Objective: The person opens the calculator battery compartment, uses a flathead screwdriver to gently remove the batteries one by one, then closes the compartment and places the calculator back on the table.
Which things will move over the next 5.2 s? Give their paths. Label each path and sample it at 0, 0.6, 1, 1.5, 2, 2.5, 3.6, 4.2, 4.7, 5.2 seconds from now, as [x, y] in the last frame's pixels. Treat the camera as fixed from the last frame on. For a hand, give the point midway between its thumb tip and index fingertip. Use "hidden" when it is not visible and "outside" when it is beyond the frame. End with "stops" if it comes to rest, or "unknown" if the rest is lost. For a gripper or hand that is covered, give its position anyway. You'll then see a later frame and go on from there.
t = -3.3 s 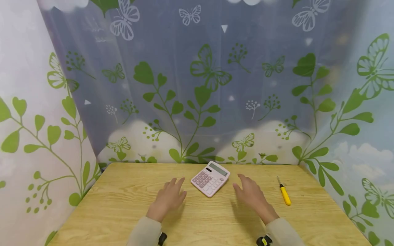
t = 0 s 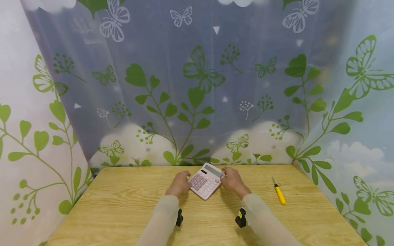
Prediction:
left hand: [191, 176] [192, 180] [192, 183] [192, 184] [194, 181] [195, 178] [196, 175] [195, 172] [196, 169] [204, 169]
right hand: [221, 171] [221, 173] [221, 173] [220, 174] [222, 174] [221, 174] [221, 174] [218, 172] [217, 165] [217, 162]

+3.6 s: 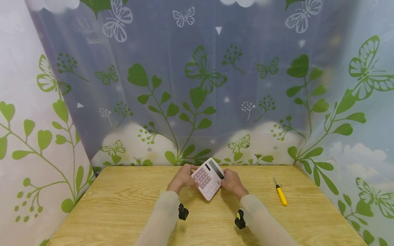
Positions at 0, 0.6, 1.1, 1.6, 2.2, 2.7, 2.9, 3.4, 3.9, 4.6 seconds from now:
pink calculator: [208, 179] [206, 177] [207, 176] [209, 174] [213, 175] [213, 175] [214, 176] [215, 178] [216, 182] [214, 187]
left hand: [198, 175] [196, 172] [198, 169] [205, 169] [210, 175] [210, 176] [210, 177] [212, 179] [212, 183] [204, 179]
right hand: [222, 175] [220, 172] [218, 165] [218, 162] [218, 164] [219, 164] [217, 165] [220, 165] [219, 168] [220, 170]

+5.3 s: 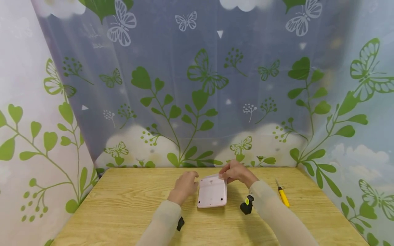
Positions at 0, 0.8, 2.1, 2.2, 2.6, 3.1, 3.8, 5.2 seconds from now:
pink calculator: [212, 191] [210, 192] [208, 199] [208, 200] [209, 200] [209, 201] [208, 204] [208, 208]
pink battery cover: [212, 179] [209, 179] [207, 186] [207, 186] [207, 187] [209, 188] [208, 191] [206, 195]
left hand: [199, 176] [199, 174] [197, 180] [196, 181] [196, 181] [197, 183] [196, 185] [195, 193]
right hand: [218, 173] [216, 174] [214, 180] [214, 180] [215, 181] [216, 182] [216, 186] [218, 191]

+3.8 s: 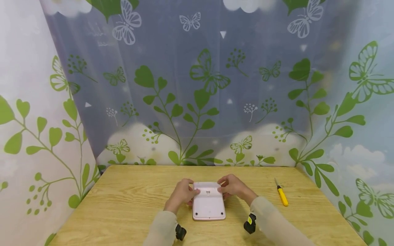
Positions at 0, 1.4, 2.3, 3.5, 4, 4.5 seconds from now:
left hand: [196, 183] [195, 191] stops
right hand: [217, 184] [218, 189] stops

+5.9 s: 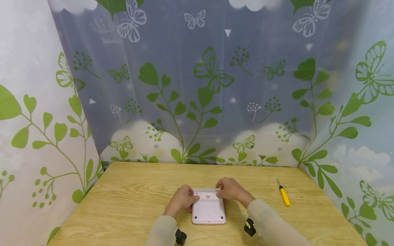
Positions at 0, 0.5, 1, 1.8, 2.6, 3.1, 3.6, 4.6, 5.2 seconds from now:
right hand: [216, 188] [209, 190] [206, 190] stops

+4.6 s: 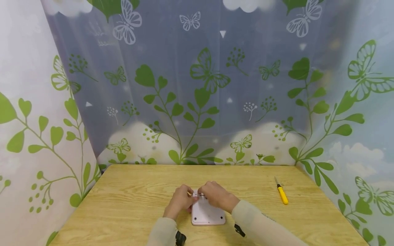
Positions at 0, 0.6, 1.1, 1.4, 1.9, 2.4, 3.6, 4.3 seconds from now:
pink battery cover: [203, 193] [203, 192] [203, 192] [203, 192] [203, 191] [204, 192] [211, 189] [216, 189]
right hand: [203, 192] [204, 191] [202, 191] [202, 190] [201, 191] [203, 191] [212, 187] [216, 188]

